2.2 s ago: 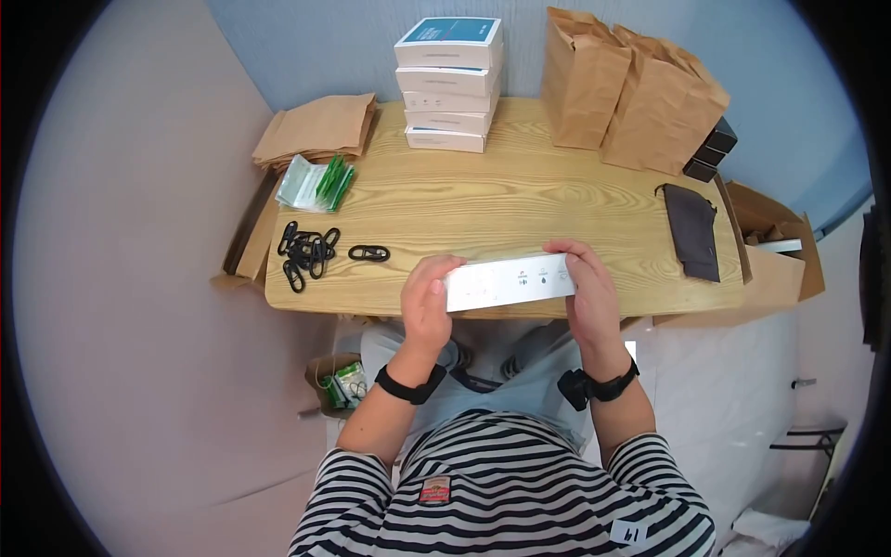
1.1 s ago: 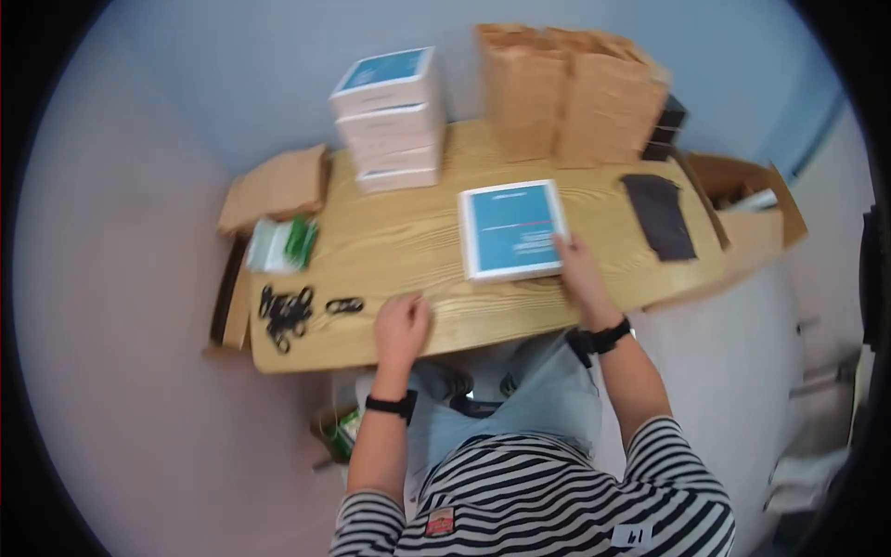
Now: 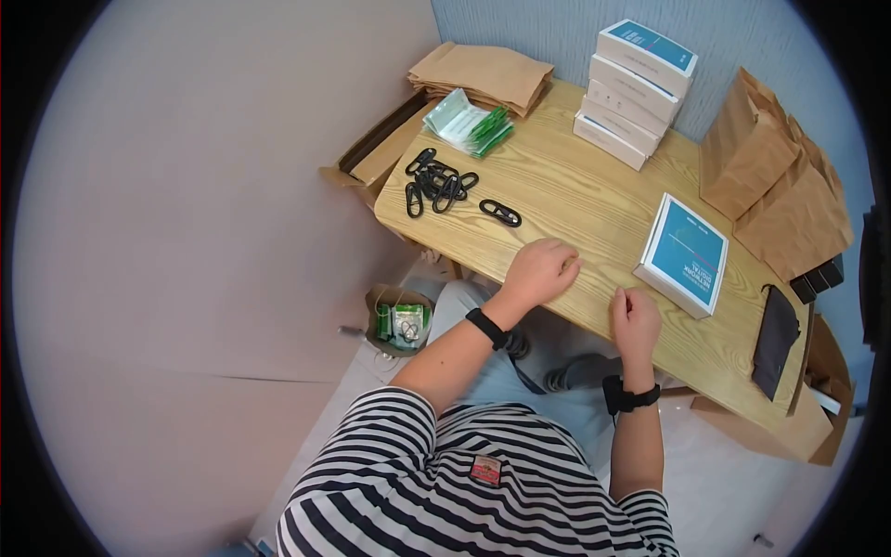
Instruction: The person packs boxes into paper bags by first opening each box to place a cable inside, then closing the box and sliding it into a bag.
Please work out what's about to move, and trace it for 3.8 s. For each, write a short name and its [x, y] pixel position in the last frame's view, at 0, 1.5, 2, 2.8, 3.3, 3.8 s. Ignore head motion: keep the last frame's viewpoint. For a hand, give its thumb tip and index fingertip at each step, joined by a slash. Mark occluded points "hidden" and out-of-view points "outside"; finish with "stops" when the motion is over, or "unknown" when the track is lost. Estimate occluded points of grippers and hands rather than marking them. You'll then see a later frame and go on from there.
white box with teal lid: [684, 255] [684, 255] [674, 258] [613, 287] [685, 233] [671, 227]
left hand: [579, 263]/[571, 259] [578, 256]/[572, 231] [645, 273]/[637, 244] [585, 235]/[590, 224] [576, 255]/[570, 255] [578, 252]/[571, 255]
right hand: [620, 291]/[623, 303] [647, 303]/[644, 310] [682, 316]/[686, 316] [654, 320]/[662, 301] [713, 260]/[712, 259] [697, 253]/[703, 251]

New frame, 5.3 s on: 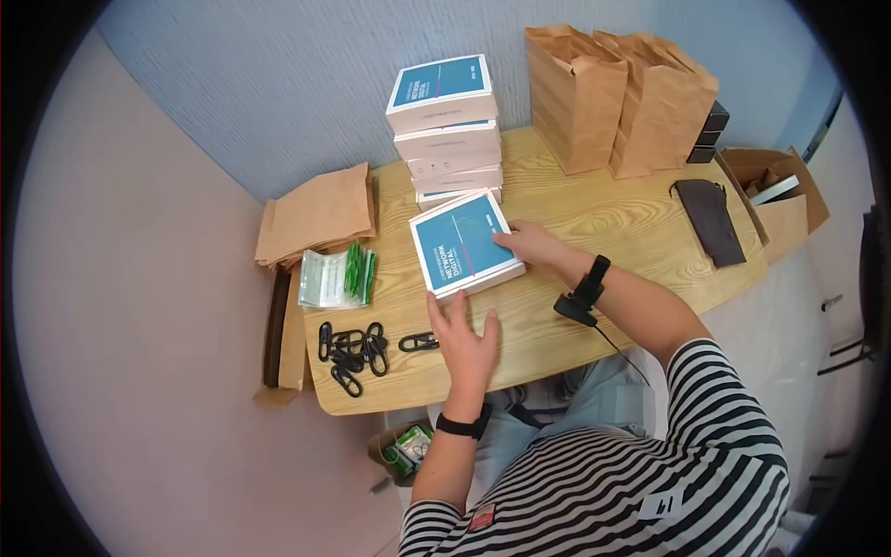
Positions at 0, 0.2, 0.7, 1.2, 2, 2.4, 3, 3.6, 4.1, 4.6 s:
white box with teal lid: [465, 244] [466, 245] [483, 238] stops
white box with teal lid: [441, 92] [441, 92] [441, 91] [471, 103] [587, 280] [580, 274] [567, 296] stops
coiled black cable: [419, 341] [419, 341] [419, 341] [419, 341] [419, 341] [419, 341] [419, 341] [419, 341] [440, 346] [538, 375]
left hand: [490, 316]/[454, 292] [485, 316]/[452, 294] [512, 315]/[482, 284] [504, 303]/[473, 273] [580, 344]/[547, 303] [581, 346]/[543, 303] [551, 335]/[522, 319] [481, 343]/[468, 327] [448, 360]/[429, 342] [537, 382]/[529, 375]
right hand: [493, 235]/[496, 238] [499, 245]/[502, 240] [483, 81]/[496, 113] [530, 103]/[523, 117] [644, 299]/[648, 291] [639, 315]/[635, 279] [588, 345]/[593, 298] [619, 289]/[618, 262] [635, 286]/[630, 261] [639, 285]/[635, 261]

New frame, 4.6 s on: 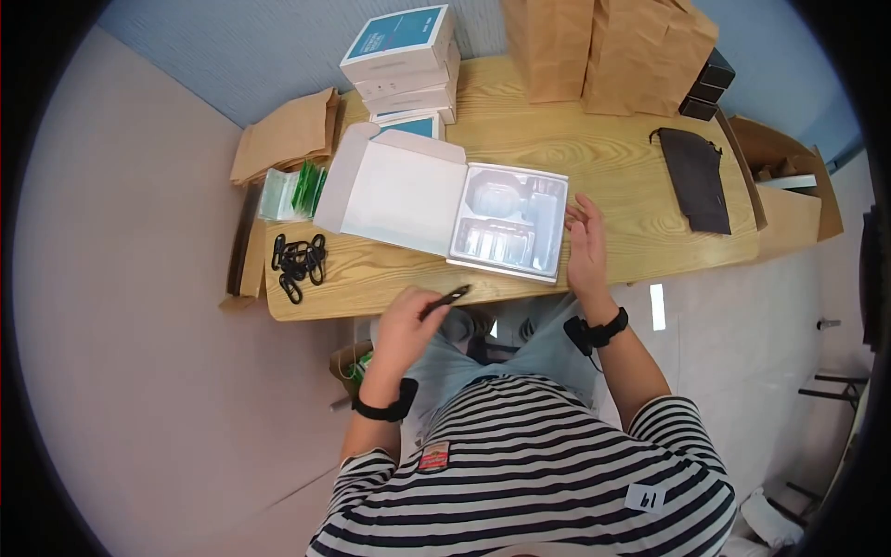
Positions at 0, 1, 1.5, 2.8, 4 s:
white box with teal lid: [504, 220] [503, 209] [499, 206] [492, 225] [481, 238]
coiled black cable: [445, 299] [478, 241] stops
left hand: [441, 305]/[435, 297] [467, 253]/[436, 218] [473, 257]/[444, 221] [413, 227]/[423, 206] [425, 221]/[432, 204]
right hand: [577, 223]/[579, 196] [553, 231]/[562, 200] [544, 167]/[547, 146] [518, 196]/[514, 182] [533, 168]/[504, 173]

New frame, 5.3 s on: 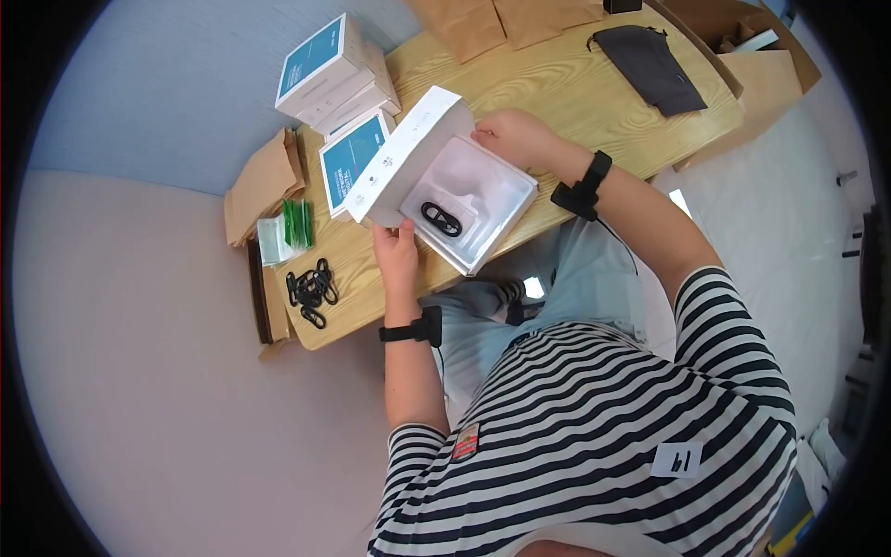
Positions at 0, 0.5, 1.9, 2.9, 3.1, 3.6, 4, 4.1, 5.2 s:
white box with teal lid: [452, 192] [455, 195] [460, 193] [466, 196] [465, 195] [467, 195] [468, 201] [464, 205] [467, 209]
left hand: [406, 216]/[395, 204] [416, 221]/[398, 208] [412, 220]/[407, 217] [422, 228]/[403, 215] [421, 224]/[408, 219] [413, 224]/[400, 210] [403, 236]/[390, 215] [401, 235]/[392, 211] [449, 276]/[419, 255]
right hand: [474, 139]/[480, 142] [477, 142]/[487, 146] [483, 146]/[492, 147] [490, 148]/[476, 131] [496, 158]/[484, 140] [494, 164]/[475, 141] [500, 154]/[481, 131] [499, 154]/[479, 133] [539, 210]/[537, 191]

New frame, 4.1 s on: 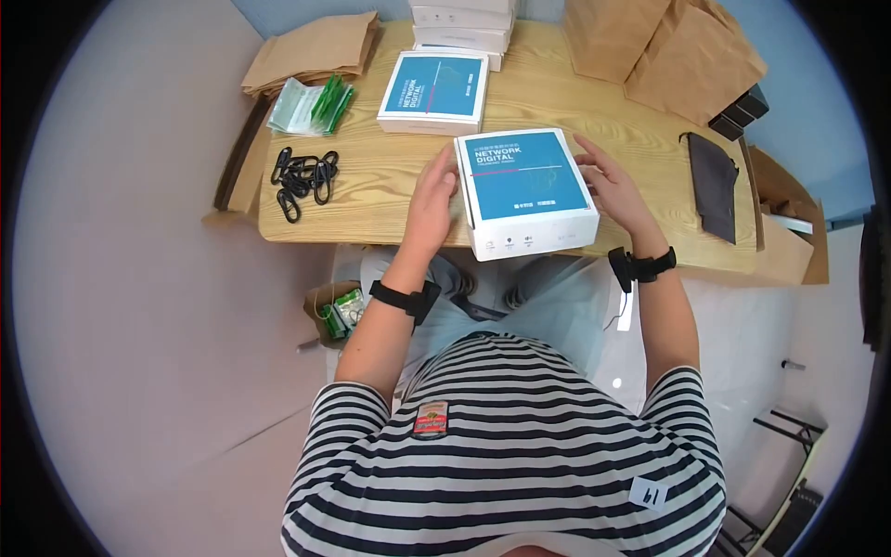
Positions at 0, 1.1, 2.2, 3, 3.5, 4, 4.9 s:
white box with teal lid: [525, 189] [533, 195] [524, 206] [533, 202] [500, 181] [476, 175] [469, 192]
left hand: [451, 177]/[453, 150] [481, 244]/[462, 206] [478, 193]/[463, 166] [474, 213]/[452, 173] [420, 176]/[436, 161] [389, 174]/[419, 149] [382, 176]/[424, 150]
right hand: [583, 169]/[574, 140] [593, 236]/[591, 219] [576, 250]/[604, 202] [623, 216]/[627, 207] [593, 200]/[595, 170] [556, 248]/[556, 234] [543, 272]/[548, 262]

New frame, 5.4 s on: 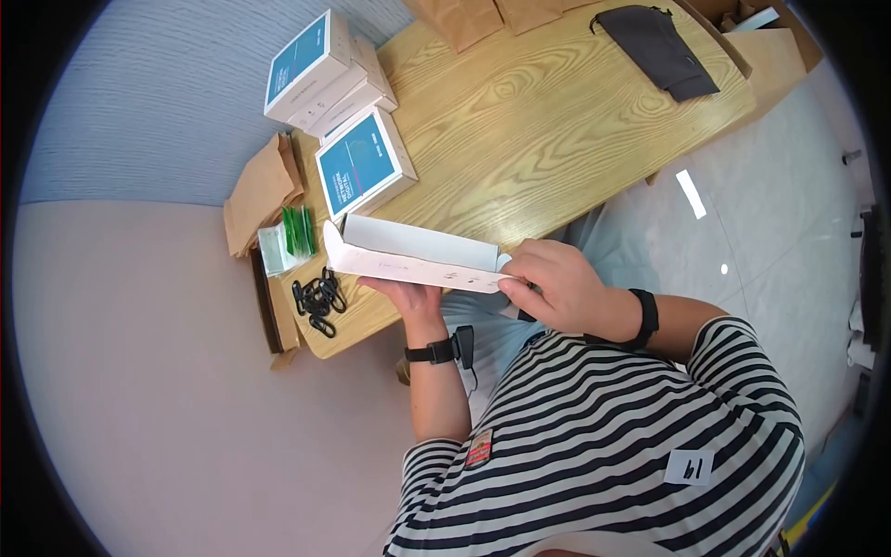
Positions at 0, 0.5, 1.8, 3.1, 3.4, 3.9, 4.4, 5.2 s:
white box with teal lid: [415, 256] [418, 256] [411, 256] [371, 190] [331, 176] [436, 186] [429, 247] [438, 257]
right hand: [503, 289]/[506, 279] [485, 260]/[474, 212] [451, 223]/[429, 190] [498, 176]/[491, 154] [491, 189]/[486, 175] [488, 207]/[486, 171] [494, 233]/[447, 190] [519, 223]/[496, 190]

